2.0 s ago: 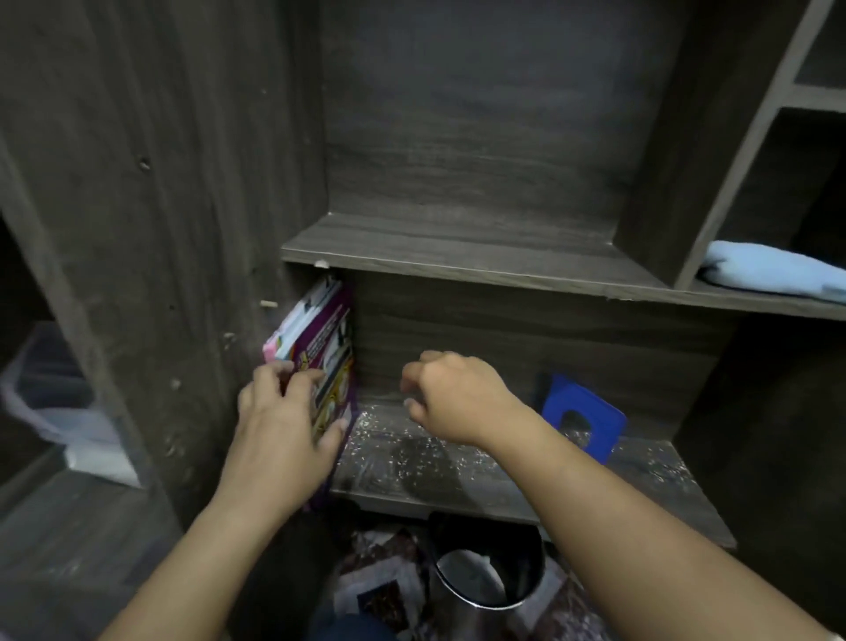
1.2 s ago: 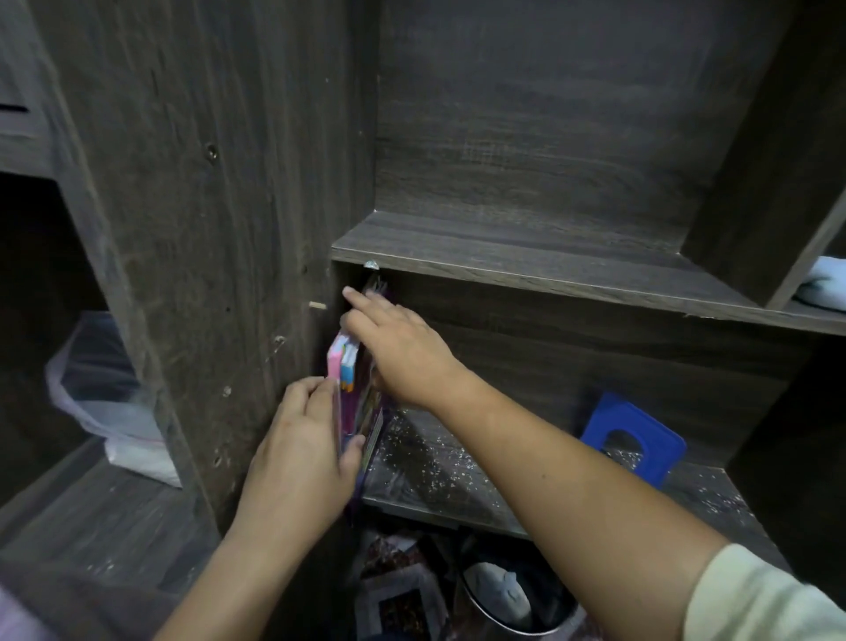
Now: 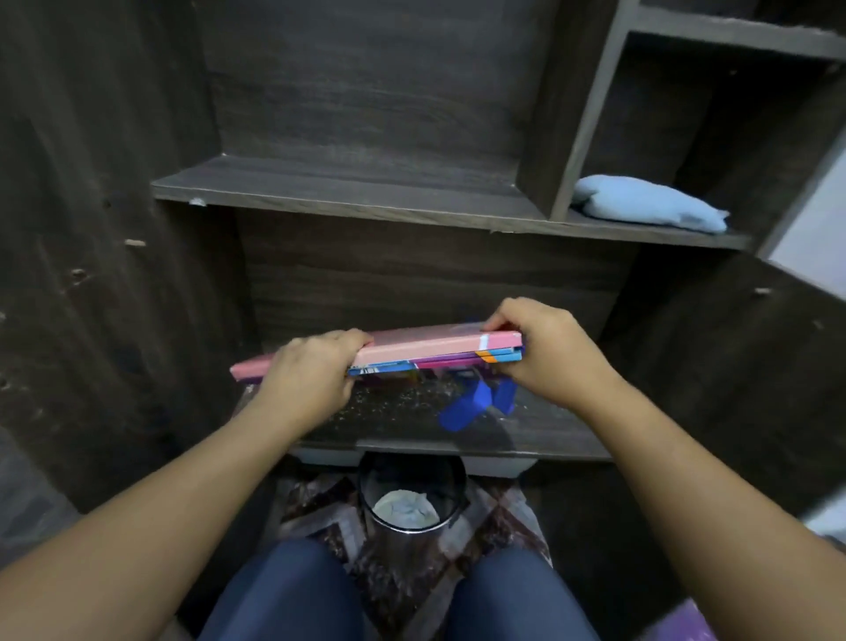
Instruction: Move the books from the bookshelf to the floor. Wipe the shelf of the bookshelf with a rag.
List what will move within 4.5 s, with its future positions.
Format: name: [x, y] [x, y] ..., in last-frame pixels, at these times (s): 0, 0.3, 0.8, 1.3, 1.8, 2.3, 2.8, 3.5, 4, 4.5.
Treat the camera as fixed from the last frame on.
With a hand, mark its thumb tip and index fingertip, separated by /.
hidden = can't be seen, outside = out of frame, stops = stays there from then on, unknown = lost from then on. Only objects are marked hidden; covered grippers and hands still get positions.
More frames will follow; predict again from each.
stack of pink and purple books: [390, 354] [477, 376] outside outside outside outside outside stops
light blue rag: [648, 204] [648, 204] [648, 204] [648, 204] [648, 204] [648, 204] [648, 204] [648, 204] [639, 206] [589, 301]
left hand: [346, 380]/[365, 341] [471, 378]/[486, 357] outside/[827, 616] outside outside outside [650, 518]/[650, 478] [471, 241]/[464, 185] [459, 224]/[453, 211] [454, 281]/[460, 240]
right hand: [488, 358]/[485, 335] [553, 395]/[548, 366] outside outside outside outside [722, 528]/[721, 508] [587, 222]/[590, 200] [610, 207]/[612, 178] [558, 302]/[566, 256]

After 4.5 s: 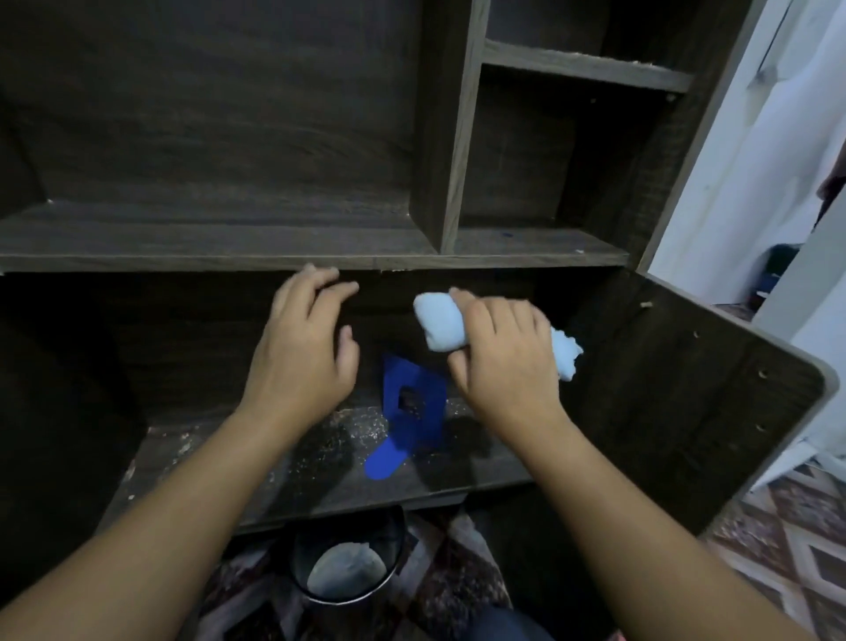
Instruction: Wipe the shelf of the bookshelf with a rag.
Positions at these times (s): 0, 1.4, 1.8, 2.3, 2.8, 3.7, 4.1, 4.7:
light blue rag: [492, 336] [347, 462] [332, 461] stops
blue bookend: [411, 412] [398, 406] [450, 407] [470, 545] [459, 559] [453, 565] [453, 566] [443, 572]
left hand: [345, 332]/[348, 286] [327, 473]/[336, 436] [359, 483]/[359, 443] [379, 518]/[379, 473] [367, 511]/[367, 475] [365, 503]/[373, 470] [367, 502]/[374, 468] [334, 529]/[332, 493]
right hand: [459, 343]/[461, 292] [417, 398]/[414, 365] [477, 393]/[473, 380] [492, 514]/[497, 500] [479, 536]/[480, 516] [471, 569]/[472, 545] [466, 559]/[472, 537] [388, 482]/[380, 464]

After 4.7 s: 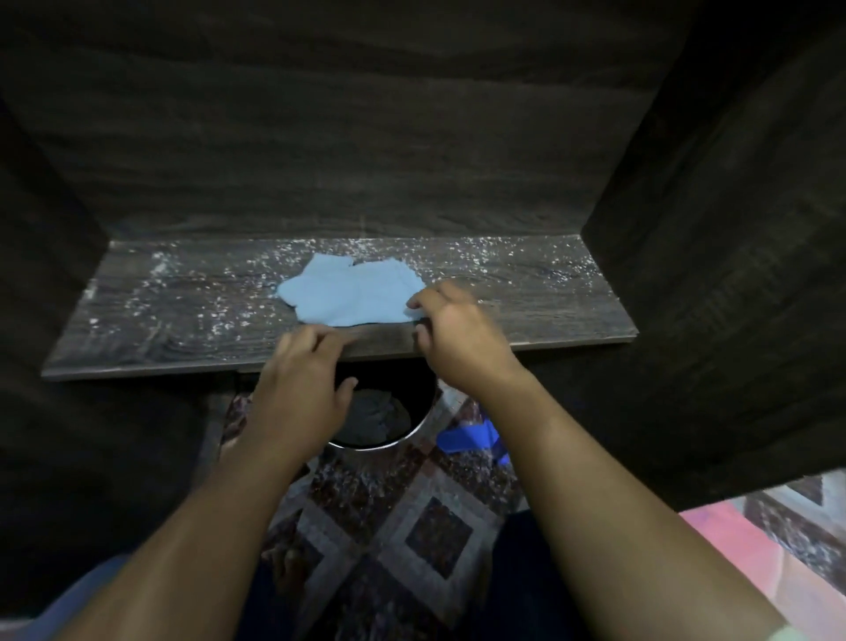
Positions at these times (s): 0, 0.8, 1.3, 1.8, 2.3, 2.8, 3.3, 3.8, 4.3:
light blue rag: [352, 291] [355, 246] [399, 282] [402, 300] [449, 263] [494, 271] [477, 277] [489, 260] [426, 295]
metal trash bin: [377, 412] [377, 412] [369, 405] [373, 411] [402, 433] [428, 428] [428, 425] [429, 429] [419, 432]
left hand: [352, 377]/[350, 335] [343, 360]/[340, 343] [378, 448]/[382, 418] [364, 472]/[370, 463] [377, 468]/[394, 451] [414, 446]/[425, 439] [405, 447]/[415, 439] [402, 451]/[419, 447] [397, 449]/[413, 444]
right hand: [424, 328]/[413, 305] [391, 275]/[381, 223] [436, 311]/[421, 260] [419, 325]/[406, 269] [461, 300]/[436, 246] [484, 295]/[490, 252] [480, 303]/[466, 264] [492, 292]/[483, 249] [434, 327]/[414, 277]

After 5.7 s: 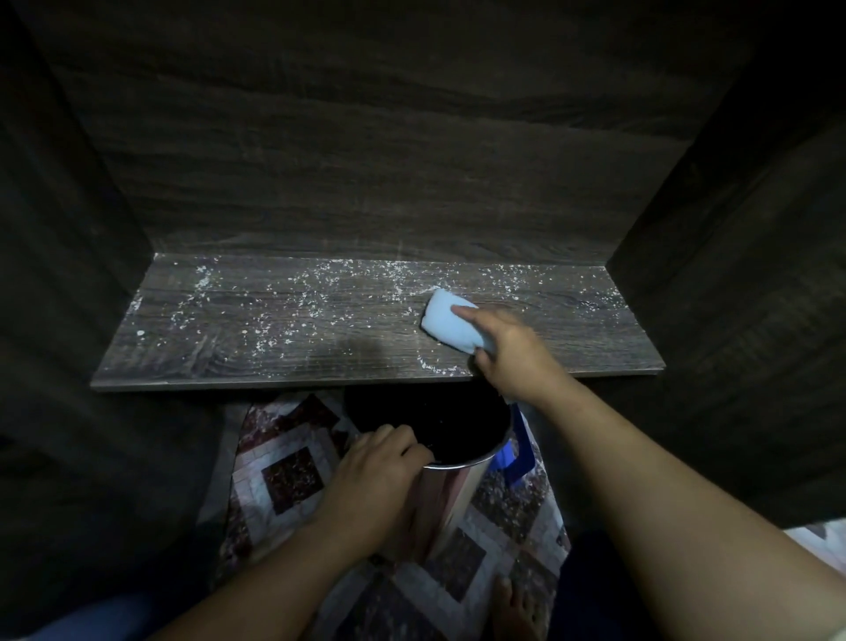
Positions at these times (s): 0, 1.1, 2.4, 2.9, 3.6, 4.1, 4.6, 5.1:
light blue rag: [455, 322] [448, 346] [431, 308] [446, 360] [449, 331] [448, 368] stops
metal trash bin: [427, 463] [435, 468] [434, 467] [443, 491] [431, 483] [435, 479] stops
left hand: [406, 491]/[422, 477] [412, 483]/[428, 478] [405, 476]/[426, 467] [417, 507]/[432, 499] [405, 499]/[428, 483] stops
right hand: [480, 352]/[456, 307] [470, 370]/[455, 334] [463, 331]/[423, 297] [479, 380]/[438, 345] [473, 355]/[449, 320] [480, 381]/[439, 357] [467, 386]/[432, 356] [469, 386]/[444, 355]

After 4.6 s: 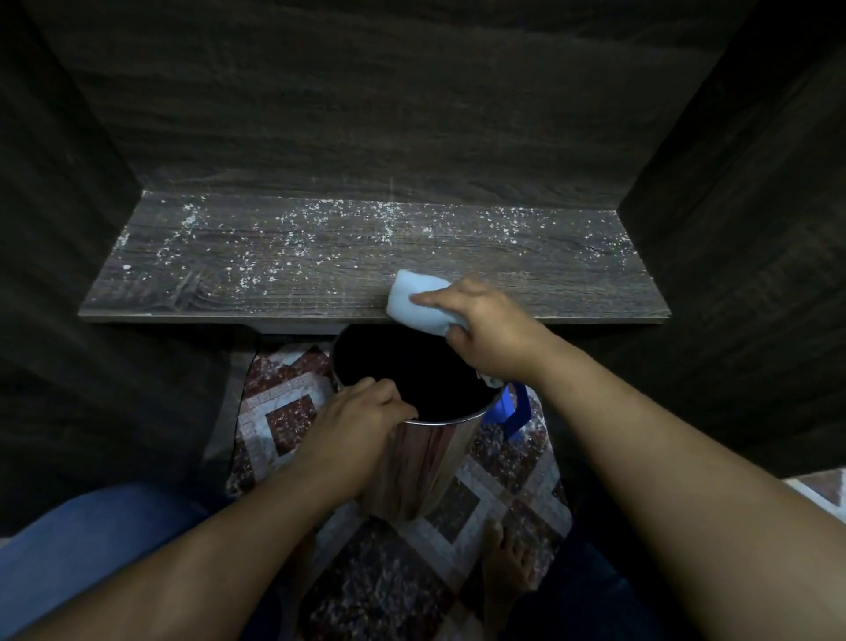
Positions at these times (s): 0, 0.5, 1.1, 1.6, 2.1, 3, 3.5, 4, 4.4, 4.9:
light blue rag: [424, 303] [426, 304] [505, 240] [623, 248] [515, 251] [531, 244] [585, 244] [562, 234] [501, 258] [535, 241]
metal trash bin: [416, 419] [415, 416] [455, 408] [473, 405] [462, 405] [463, 403] [464, 405] [459, 403] [453, 404] [450, 403]
left hand: [389, 440]/[415, 420] [387, 440]/[415, 418] [442, 436]/[460, 417] [457, 420]/[477, 408] [448, 423]/[467, 408] [448, 422]/[471, 408] [450, 429]/[474, 408] [449, 412]/[464, 406] [440, 416]/[459, 405] [427, 420]/[453, 402]
right hand: [451, 327]/[415, 295] [452, 325]/[428, 294] [518, 280]/[505, 226] [605, 288]/[613, 241] [525, 285]/[506, 239] [537, 270]/[523, 235] [571, 275]/[570, 237] [562, 270]/[556, 226] [504, 291]/[493, 241] [526, 278]/[527, 231]

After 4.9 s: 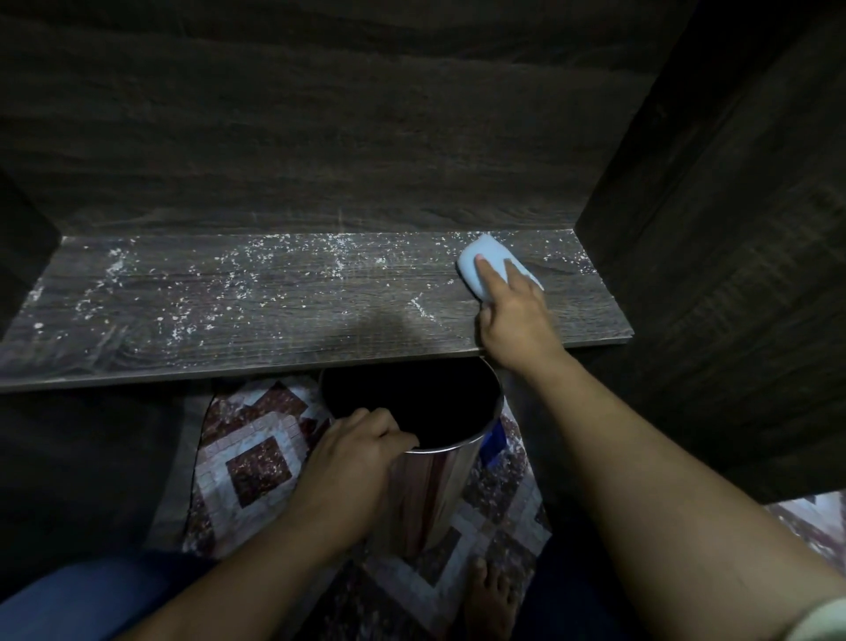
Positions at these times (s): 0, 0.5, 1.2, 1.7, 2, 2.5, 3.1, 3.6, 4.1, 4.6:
light blue rag: [492, 267] [425, 306] [439, 300] [416, 336] [414, 338] [449, 292] [587, 247] [574, 246] [477, 260] [577, 238]
metal trash bin: [412, 449] [398, 455] [400, 460] [390, 461] [397, 460] [420, 449] [432, 438] stops
left hand: [387, 470]/[416, 448] [372, 475]/[402, 451] [375, 475]/[402, 457] [370, 477]/[397, 458] [379, 473]/[404, 455] [402, 464]/[428, 440] [411, 459]/[436, 441] [405, 455]/[431, 441] [411, 453]/[435, 440] [409, 464]/[436, 440]
right hand: [486, 306]/[483, 257] [457, 338]/[416, 300] [472, 341]/[441, 292] [456, 358]/[413, 320] [450, 366]/[423, 328] [477, 332]/[449, 276] [588, 285]/[582, 238] [555, 272]/[582, 238] [494, 285]/[487, 246] [560, 278]/[563, 241]

